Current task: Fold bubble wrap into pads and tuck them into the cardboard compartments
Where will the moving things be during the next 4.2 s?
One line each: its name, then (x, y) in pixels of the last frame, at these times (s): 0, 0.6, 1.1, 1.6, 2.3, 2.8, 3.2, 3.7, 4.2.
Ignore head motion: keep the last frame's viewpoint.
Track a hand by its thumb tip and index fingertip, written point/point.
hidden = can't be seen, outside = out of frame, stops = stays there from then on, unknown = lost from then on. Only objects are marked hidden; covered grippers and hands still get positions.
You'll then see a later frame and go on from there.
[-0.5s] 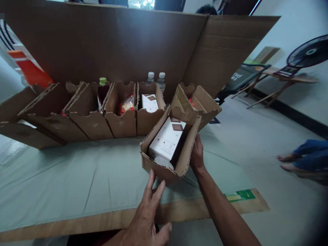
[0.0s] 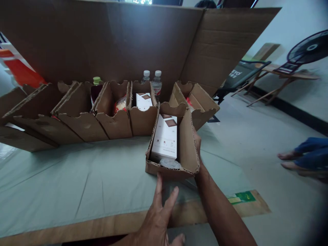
cardboard bin with white carton: (172, 142) (178, 142) (178, 144) (175, 136) (174, 115) (174, 115) (173, 109) stops
cardboard bin with red packet: (196, 104) (196, 104) (202, 106) (205, 107) (203, 109) (199, 109) (198, 109) (202, 112) (203, 106)
left hand: (182, 238)/(176, 189) (170, 223)/(175, 194) (175, 224)/(181, 195) (167, 201)/(173, 180) (160, 156)/(162, 144) (163, 150)/(164, 140) (161, 146)/(162, 136) (167, 141)/(167, 130) (156, 172)/(160, 161)

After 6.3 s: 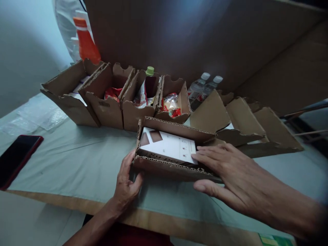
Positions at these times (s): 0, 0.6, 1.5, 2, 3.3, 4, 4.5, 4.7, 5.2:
cardboard bin with white carton: (177, 150) (173, 153) (219, 160) (210, 153) stops
bubble wrap sheet: hidden hidden hidden hidden (24, 115) (67, 192) (98, 183) (120, 175) (118, 168)
left hand: (139, 169)/(136, 153) (143, 172)/(139, 157) (175, 173)/(172, 148) (111, 170)/(116, 158) outside/(13, 99) (73, 212)/(82, 207) (70, 208)/(75, 211) (84, 172)/(91, 174) (81, 201)/(101, 186)
right hand: (191, 185)/(193, 163) (197, 179)/(196, 167) (224, 184)/(223, 178) (147, 192)/(142, 186) (108, 171)/(111, 170) (55, 188)/(70, 159) (112, 166)/(108, 158) (136, 185)/(142, 166) (134, 207)/(127, 196)

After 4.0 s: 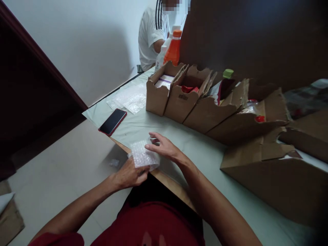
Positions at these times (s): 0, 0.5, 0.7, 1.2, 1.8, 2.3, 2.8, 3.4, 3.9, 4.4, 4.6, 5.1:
bubble wrap sheet: (145, 154) (165, 159) (185, 160) (181, 155) (180, 156) (181, 154) (182, 156) (181, 167) (206, 190) hidden outside outside
left hand: (145, 170)/(150, 170) (145, 166)/(147, 170) (158, 146)/(160, 150) (152, 165)/(168, 161) (163, 166)/(170, 156) (167, 154)/(171, 148) (168, 155)/(173, 151) (184, 166)/(180, 163) (200, 194)/(204, 197) (231, 189)/(229, 185) (231, 188)/(222, 183) (231, 187)/(224, 185)
right hand: (144, 147)/(147, 134) (178, 150)/(173, 143) (202, 174)/(203, 162) (196, 191)/(188, 179) (187, 168)/(179, 165) (179, 172)/(175, 166) (187, 165)/(184, 158) (188, 172)/(183, 167) (208, 192)/(208, 183) unknown

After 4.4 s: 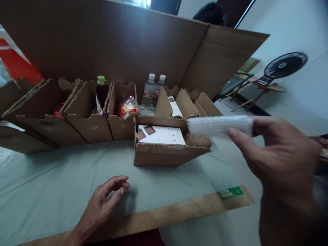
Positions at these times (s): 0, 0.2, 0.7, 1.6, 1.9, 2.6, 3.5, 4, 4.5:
cardboard bin with white carton: (168, 141) (168, 141) (168, 141) (130, 142) (164, 166) (169, 143) (161, 131) (155, 106) (155, 106)
bubble wrap sheet: (219, 126) (196, 133) (187, 138) (156, 139) (186, 172) (181, 160) (164, 143) hidden hidden
left hand: (124, 187)/(128, 180) (127, 184)/(128, 179) (125, 184)/(128, 180) (104, 197)/(86, 169) (125, 194)/(121, 170) (166, 187)/(147, 150) (146, 160)/(144, 139) (144, 132)/(142, 128) (118, 187)/(124, 179)
right hand: (224, 130)/(230, 125) (202, 131)/(204, 129) (187, 134)/(183, 136) (157, 168)/(161, 154) (186, 202)/(189, 185) (178, 172)/(177, 169) (168, 156)/(167, 156) (163, 149)/(160, 146) (126, 119)/(122, 111)

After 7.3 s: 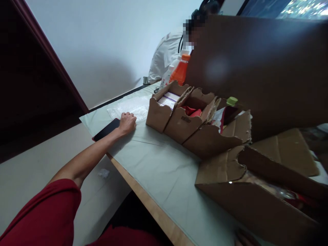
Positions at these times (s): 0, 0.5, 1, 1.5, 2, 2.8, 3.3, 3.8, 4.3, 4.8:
bubble wrap sheet: (132, 109) (145, 173) outside outside outside (190, 236) (183, 222) (175, 190) (174, 192) (174, 185)
left hand: (135, 123)/(137, 124) (143, 190)/(143, 192) outside outside outside (157, 213)/(150, 220) (158, 205)/(156, 195) (168, 162)/(175, 154) (154, 226)/(172, 221) (164, 197)/(168, 186)

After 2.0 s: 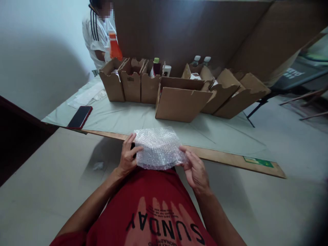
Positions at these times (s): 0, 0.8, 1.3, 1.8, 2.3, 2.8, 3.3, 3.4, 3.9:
bubble wrap sheet: (158, 149) (159, 133) (157, 135) (146, 122) (146, 124) (144, 119) (147, 122) stops
left hand: (140, 151)/(144, 147) (139, 135)/(137, 141) (140, 134)/(137, 131) (135, 110)/(138, 104) (141, 142)/(147, 132) (140, 126)/(141, 122) (142, 128)/(145, 123) (142, 126)/(144, 123) (143, 123)/(142, 123)
right hand: (185, 150)/(181, 147) (179, 134)/(181, 142) (171, 129)/(173, 126) (156, 131)/(156, 120) (153, 126)/(150, 130) (154, 130)/(147, 128) (151, 126)/(146, 126) (151, 124)/(147, 122) (151, 123)/(148, 120)

